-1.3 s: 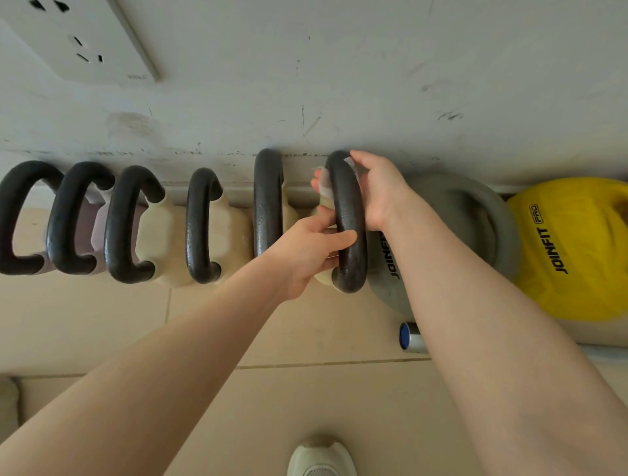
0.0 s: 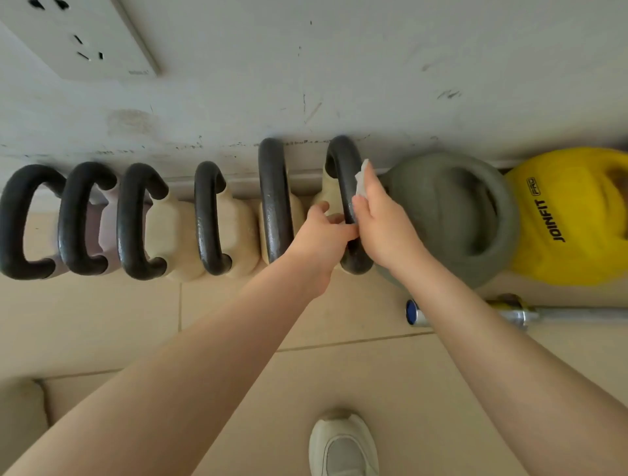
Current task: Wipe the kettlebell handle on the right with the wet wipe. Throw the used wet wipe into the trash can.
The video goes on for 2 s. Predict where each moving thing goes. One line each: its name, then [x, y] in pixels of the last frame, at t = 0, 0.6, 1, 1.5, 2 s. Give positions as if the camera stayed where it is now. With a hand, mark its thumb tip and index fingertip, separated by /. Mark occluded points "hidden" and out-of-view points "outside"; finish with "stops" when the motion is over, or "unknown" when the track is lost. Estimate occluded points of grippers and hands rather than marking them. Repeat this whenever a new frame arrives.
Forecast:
white wet wipe: [361, 180] [299, 312] outside outside hidden
left hand: [361, 231]/[325, 203] [282, 301]/[293, 292] outside outside unknown
right hand: [354, 189]/[360, 155] [315, 301]/[299, 285] outside/[349, 469] outside unknown

